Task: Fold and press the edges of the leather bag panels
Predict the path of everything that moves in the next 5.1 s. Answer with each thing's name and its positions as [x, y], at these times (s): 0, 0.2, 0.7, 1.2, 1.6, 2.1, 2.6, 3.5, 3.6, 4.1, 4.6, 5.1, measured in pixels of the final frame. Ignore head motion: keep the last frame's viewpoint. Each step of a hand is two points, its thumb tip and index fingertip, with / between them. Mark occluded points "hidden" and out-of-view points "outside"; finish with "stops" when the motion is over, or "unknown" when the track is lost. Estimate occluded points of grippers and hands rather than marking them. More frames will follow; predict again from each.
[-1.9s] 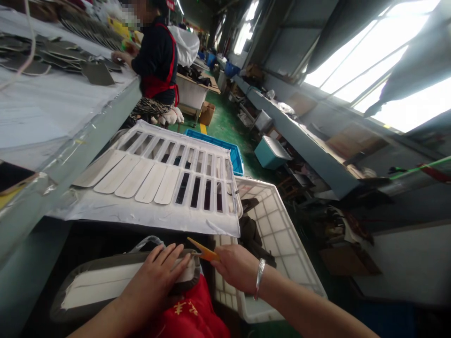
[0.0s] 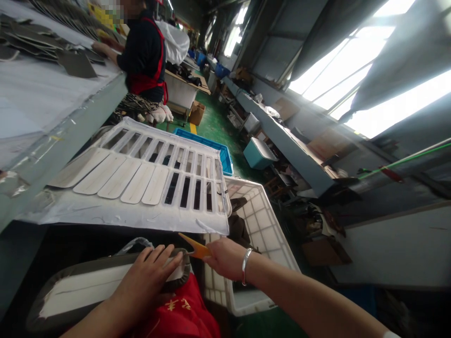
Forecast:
yellow plastic scraper: [199, 250] [199, 249] [195, 241] [202, 249] [196, 249] [193, 245] [191, 242] [178, 245] [189, 245] [196, 246] [194, 242] [179, 245]
right hand: [206, 257]/[211, 260] [206, 257]/[210, 259] [203, 252]/[209, 252] [205, 259]/[210, 263] [201, 260]/[207, 260] [201, 254]/[207, 251] [200, 251]/[206, 248] [196, 257]/[201, 256] [197, 257]/[204, 257] [203, 256]/[208, 259] [202, 252]/[208, 256] [203, 253]/[205, 253]

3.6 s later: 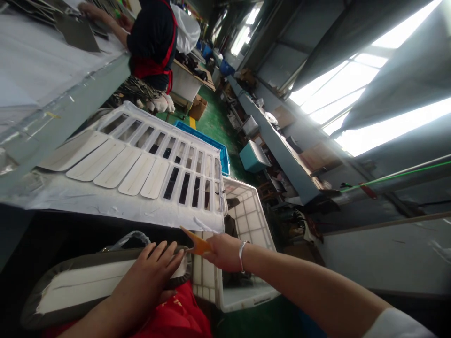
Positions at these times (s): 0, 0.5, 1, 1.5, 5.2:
olive leather bag panel with white backing: [110, 284] [114, 282] [114, 280] [111, 282] [125, 274]
yellow plastic scraper: [200, 245] [201, 246] [201, 245] [189, 250] [199, 220]
right hand: [205, 257]/[210, 257] [211, 256]/[214, 259] [210, 252]/[214, 256] [210, 254]/[211, 253] [190, 261]/[196, 270]

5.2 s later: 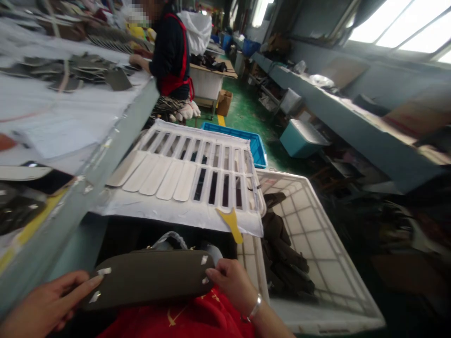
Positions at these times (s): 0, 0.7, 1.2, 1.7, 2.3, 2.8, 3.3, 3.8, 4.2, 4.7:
olive leather bag panel with white backing: [149, 277] [148, 275] [151, 280] [151, 277] [154, 284] [160, 275] [157, 279] [153, 287] [156, 275] [166, 275]

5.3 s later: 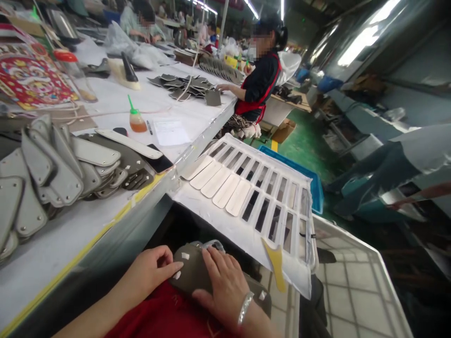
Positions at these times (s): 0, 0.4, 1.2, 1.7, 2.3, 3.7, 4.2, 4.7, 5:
olive leather bag panel with white backing: [218, 284] [214, 280] [214, 281] [212, 277] [213, 280] hidden [227, 288] [234, 298] [225, 290]
left hand: [183, 263]/[170, 269] [178, 256]/[167, 266] [179, 255]/[187, 246] [181, 251]/[187, 246] [182, 252]/[187, 248] unknown
right hand: [195, 294]/[204, 251] [194, 291]/[193, 255] [178, 294]/[196, 246] [171, 292]/[190, 243] [190, 257]/[189, 247] [298, 310]/[288, 302] [282, 308]/[269, 290] [273, 315]/[279, 291] [216, 323]/[235, 269]

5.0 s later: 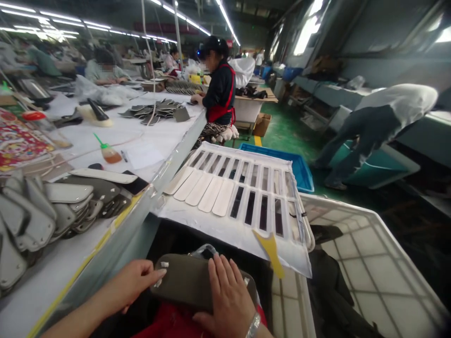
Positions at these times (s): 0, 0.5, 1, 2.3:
olive leather bag panel with white backing: [202, 284] [195, 278] [190, 271] [189, 278]
left hand: [166, 267]/[149, 282] [163, 265]/[147, 281] [155, 259]/[137, 278] [155, 269]/[159, 257]
right hand: [194, 318]/[208, 261] [181, 311]/[197, 256] [151, 296]/[164, 245] [151, 308]/[163, 251]

